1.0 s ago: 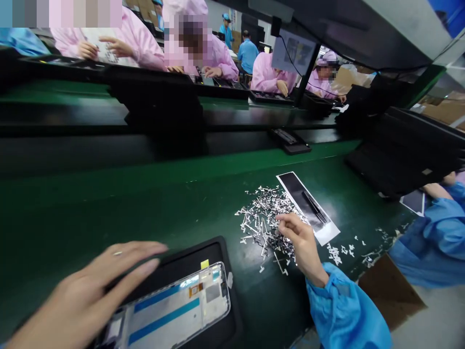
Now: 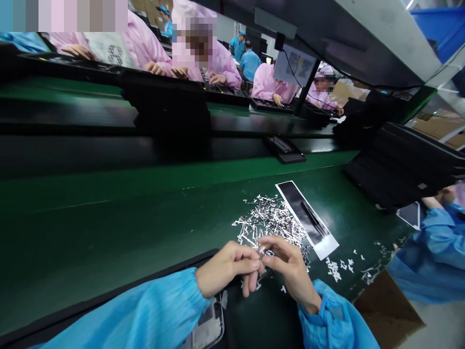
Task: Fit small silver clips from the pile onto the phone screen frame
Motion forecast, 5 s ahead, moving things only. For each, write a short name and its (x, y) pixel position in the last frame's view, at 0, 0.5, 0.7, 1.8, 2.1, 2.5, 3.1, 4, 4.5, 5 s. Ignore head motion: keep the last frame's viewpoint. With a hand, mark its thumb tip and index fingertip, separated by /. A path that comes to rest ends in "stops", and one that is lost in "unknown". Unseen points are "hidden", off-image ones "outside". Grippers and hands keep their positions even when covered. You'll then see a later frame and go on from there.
small silver clip: (262, 251) (256, 253) (255, 252) (170, 296) (188, 293) (195, 290) (199, 289) (200, 287) (195, 288) (194, 288)
left hand: (268, 262)/(263, 276) (257, 257)/(256, 262) (252, 254)/(251, 264) (163, 298)/(160, 311) (182, 288)/(185, 302) (192, 284)/(195, 294) (191, 280)/(191, 295) (192, 281)/(193, 292) (184, 285)/(186, 299) (186, 282)/(190, 294)
right hand: (263, 259)/(257, 246) (258, 257)/(256, 262) (258, 255)/(255, 264) (355, 269)/(353, 271) (255, 290)/(250, 280) (223, 295)/(228, 311) (210, 335)/(200, 314) (206, 338)/(197, 316) (202, 340)/(194, 315) (206, 335)/(196, 315)

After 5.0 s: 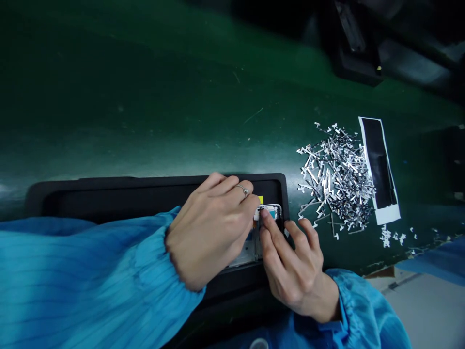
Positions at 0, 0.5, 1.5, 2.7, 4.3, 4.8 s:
left hand: (259, 203)/(255, 213) (256, 202)/(254, 213) (258, 208)/(255, 214) (238, 201)/(230, 203) unknown
right hand: (272, 254)/(259, 231) (269, 256)/(257, 228) (267, 248)/(255, 227) (263, 250)/(252, 230) (319, 191)/(318, 183) (335, 194)/(333, 189)

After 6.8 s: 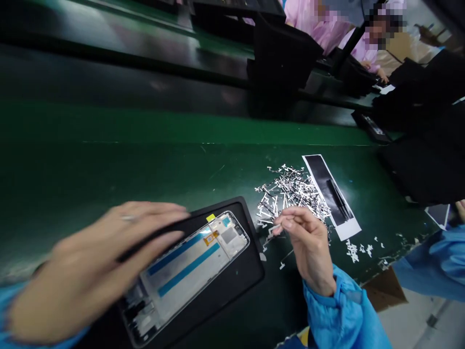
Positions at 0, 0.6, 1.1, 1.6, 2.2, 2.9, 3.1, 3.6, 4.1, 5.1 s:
black tray with phone screen frame: (185, 274) (151, 290) stops
small silver clip: (271, 233) (274, 257) (256, 253) (249, 261) (204, 238) (221, 237) (223, 236) (225, 235) (228, 237) (224, 237)
left hand: (171, 239)/(188, 218) (259, 255)/(278, 260) (255, 246)/(263, 258) (248, 255)/(250, 266) (199, 239)/(207, 238) (216, 232)/(219, 242) (219, 230)/(220, 240) (224, 230)/(223, 239) (223, 230)/(223, 240) (219, 231)/(225, 237)
right hand: (285, 222)/(285, 214) (275, 244)/(274, 234) (263, 249)/(255, 259) (254, 258)/(254, 272) (234, 273)/(224, 256) (225, 312)/(213, 297) (222, 312)/(214, 304) (220, 308)/(213, 311) (237, 282)/(228, 260) (233, 278)/(223, 259)

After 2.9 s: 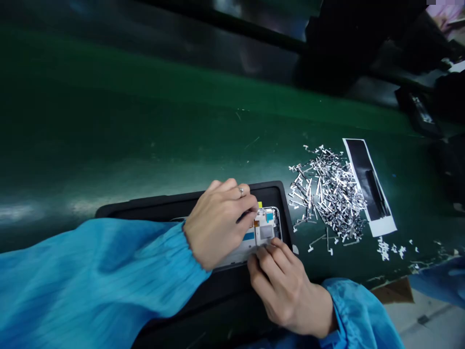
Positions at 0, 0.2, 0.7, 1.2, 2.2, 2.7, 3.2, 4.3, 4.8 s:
right hand: (261, 281)/(246, 265) (258, 281)/(247, 271) (257, 277)/(247, 276) (270, 256)/(262, 234) (267, 252)/(256, 232) (268, 254)/(257, 235) (266, 251)/(257, 231) (267, 249)/(257, 229) (264, 247)/(254, 228)

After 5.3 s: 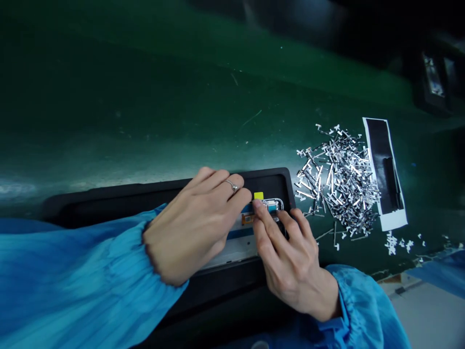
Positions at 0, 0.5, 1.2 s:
black tray with phone screen frame: (178, 245) (178, 245) (174, 256)
left hand: (235, 201)/(242, 213) (234, 195)/(228, 194) (233, 198)/(223, 184)
right hand: (265, 244)/(250, 223) (264, 244)/(249, 224) (255, 247)/(239, 224)

